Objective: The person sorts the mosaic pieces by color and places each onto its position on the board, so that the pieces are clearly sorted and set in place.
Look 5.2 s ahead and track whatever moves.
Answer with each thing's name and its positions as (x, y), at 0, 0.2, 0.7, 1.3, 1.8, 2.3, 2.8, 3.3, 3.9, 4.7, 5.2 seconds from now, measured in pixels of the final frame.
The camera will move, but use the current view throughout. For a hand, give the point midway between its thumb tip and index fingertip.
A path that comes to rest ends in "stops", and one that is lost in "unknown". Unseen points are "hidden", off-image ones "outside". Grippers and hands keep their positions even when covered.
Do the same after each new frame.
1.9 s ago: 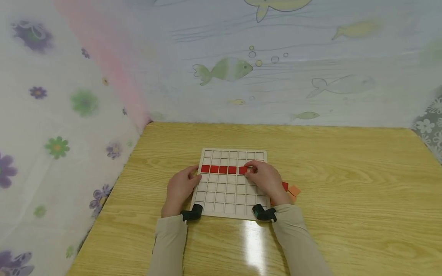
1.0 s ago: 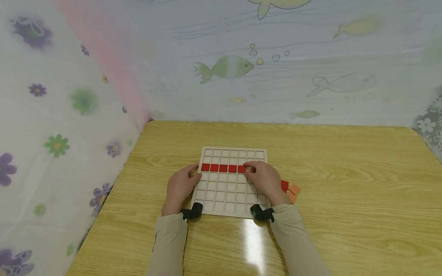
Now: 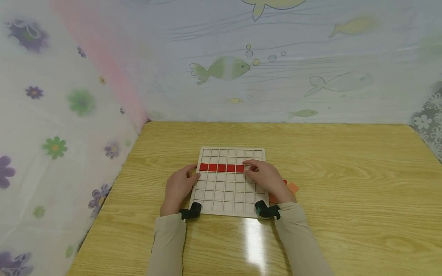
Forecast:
red square tile: (285, 182) (285, 182) (285, 182) (285, 182) (285, 182) (282, 183) (281, 180) (282, 180) (281, 179) (280, 174) (276, 170)
right hand: (241, 167) (242, 167) (255, 164) (271, 168) (279, 176) (279, 181) (279, 181) (279, 180) (279, 179) (279, 172) (275, 167)

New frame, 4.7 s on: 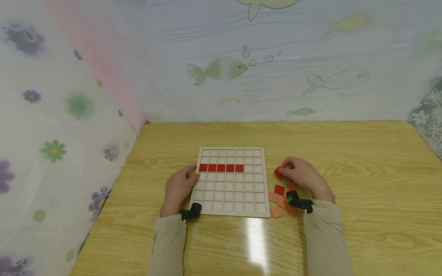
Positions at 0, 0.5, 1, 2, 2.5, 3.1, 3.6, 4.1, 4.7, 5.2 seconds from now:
red square tile: (279, 172) (275, 169) (271, 166) (256, 169) (253, 169) (251, 168) stops
right hand: (278, 170) (274, 166) (269, 166) (254, 169) (252, 169) stops

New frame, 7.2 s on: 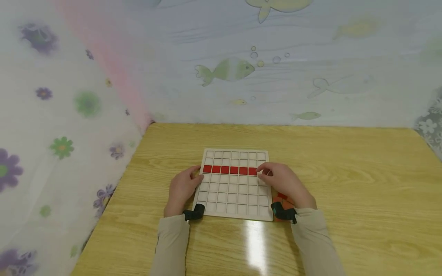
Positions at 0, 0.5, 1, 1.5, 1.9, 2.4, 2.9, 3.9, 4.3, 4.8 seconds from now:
red square tile: (282, 195) (282, 195) (282, 195) (282, 193) (282, 192) (280, 191) (281, 188) (282, 180) (283, 178) (279, 176)
right hand: (256, 175) (265, 180) (273, 187) (279, 194) (280, 193) (280, 192) (279, 190) (282, 180) (281, 177) (277, 176)

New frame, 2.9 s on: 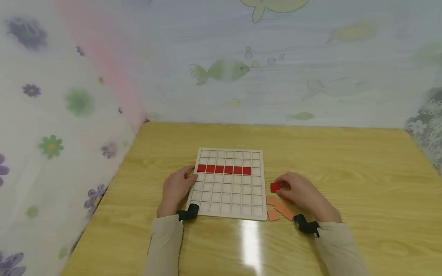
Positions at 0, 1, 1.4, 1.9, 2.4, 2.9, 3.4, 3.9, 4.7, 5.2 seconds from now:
red square tile: (275, 187) (276, 180) (277, 177) (274, 176) (269, 174) (267, 169) (260, 169) stops
right hand: (274, 189) (277, 179) (275, 177) (271, 176) (268, 171) (266, 167) (259, 167) stops

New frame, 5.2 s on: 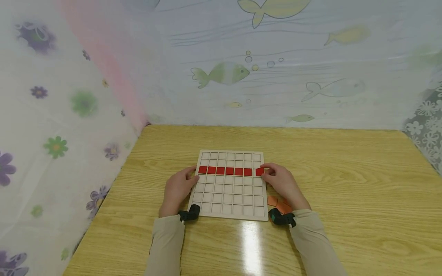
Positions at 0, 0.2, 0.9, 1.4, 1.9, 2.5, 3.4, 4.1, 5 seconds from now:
right hand: (259, 171) (259, 171) (259, 172) (258, 173) (257, 173) (257, 172) (263, 170) (276, 167) (287, 180)

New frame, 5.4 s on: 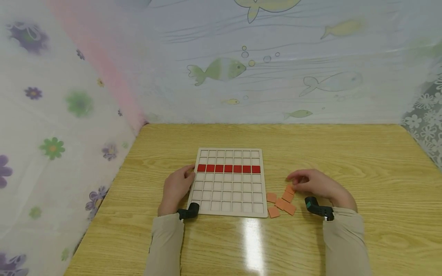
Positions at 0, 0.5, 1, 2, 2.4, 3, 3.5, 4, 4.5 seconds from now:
orange square tile: (290, 189) (291, 188) (291, 187) (290, 184) (290, 184) (288, 184) (286, 180) (283, 180) (283, 178)
right hand: (287, 184) (288, 186) (289, 185) (288, 183) (287, 183) (287, 182) (285, 178) (282, 175) (280, 174)

